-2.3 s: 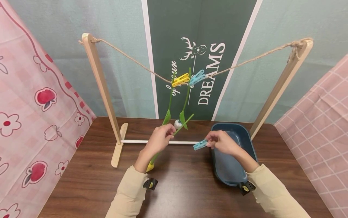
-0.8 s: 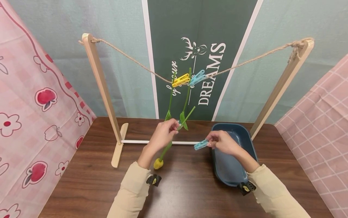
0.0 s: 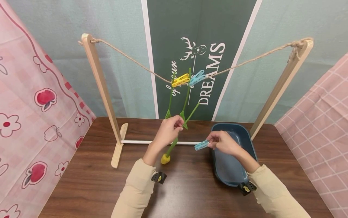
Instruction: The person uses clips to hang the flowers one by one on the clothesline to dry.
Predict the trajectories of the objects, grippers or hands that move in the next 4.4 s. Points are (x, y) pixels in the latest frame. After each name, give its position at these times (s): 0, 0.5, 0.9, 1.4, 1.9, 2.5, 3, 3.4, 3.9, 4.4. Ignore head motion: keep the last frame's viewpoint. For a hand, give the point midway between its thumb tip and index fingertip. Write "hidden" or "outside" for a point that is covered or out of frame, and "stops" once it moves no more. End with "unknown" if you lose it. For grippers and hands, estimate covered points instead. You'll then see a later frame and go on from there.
yellow tulip with green stem: (180, 131) (182, 130) (184, 128) (186, 124) (190, 118) (194, 113) (196, 111) (197, 109) stops
light blue clothespin: (202, 145) (202, 145) (203, 146) (204, 146) (206, 146) (207, 145) (210, 142) (212, 136) (216, 129) (216, 123)
left hand: (186, 127) (187, 126) (189, 124) (192, 120) (196, 113) (199, 108) (200, 105) (201, 103) stops
right hand: (213, 146) (213, 146) (214, 147) (214, 146) (216, 145) (219, 145) (221, 142) (224, 136) (227, 129) (228, 121)

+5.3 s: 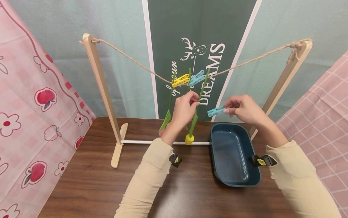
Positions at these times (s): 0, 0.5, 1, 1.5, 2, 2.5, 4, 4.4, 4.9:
light blue clothespin: (216, 111) (218, 99) (220, 87) (221, 77) (220, 74) (219, 71) (217, 79) stops
right hand: (229, 110) (232, 97) (234, 85) (236, 74) (234, 70) (234, 65) (230, 73) stops

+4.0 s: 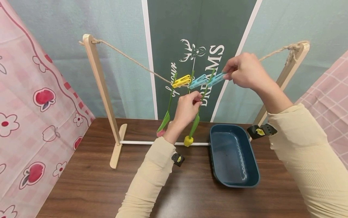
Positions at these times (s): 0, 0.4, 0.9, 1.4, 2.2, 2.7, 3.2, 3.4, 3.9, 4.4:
left hand: (206, 100) (205, 100) (205, 99) (205, 100) (205, 99) (205, 100) (205, 100) (205, 101) (204, 104) (200, 107)
right hand: (229, 74) (229, 75) (227, 75) (228, 75) (230, 74) (231, 76) (232, 80) (232, 81) (233, 87) (230, 97)

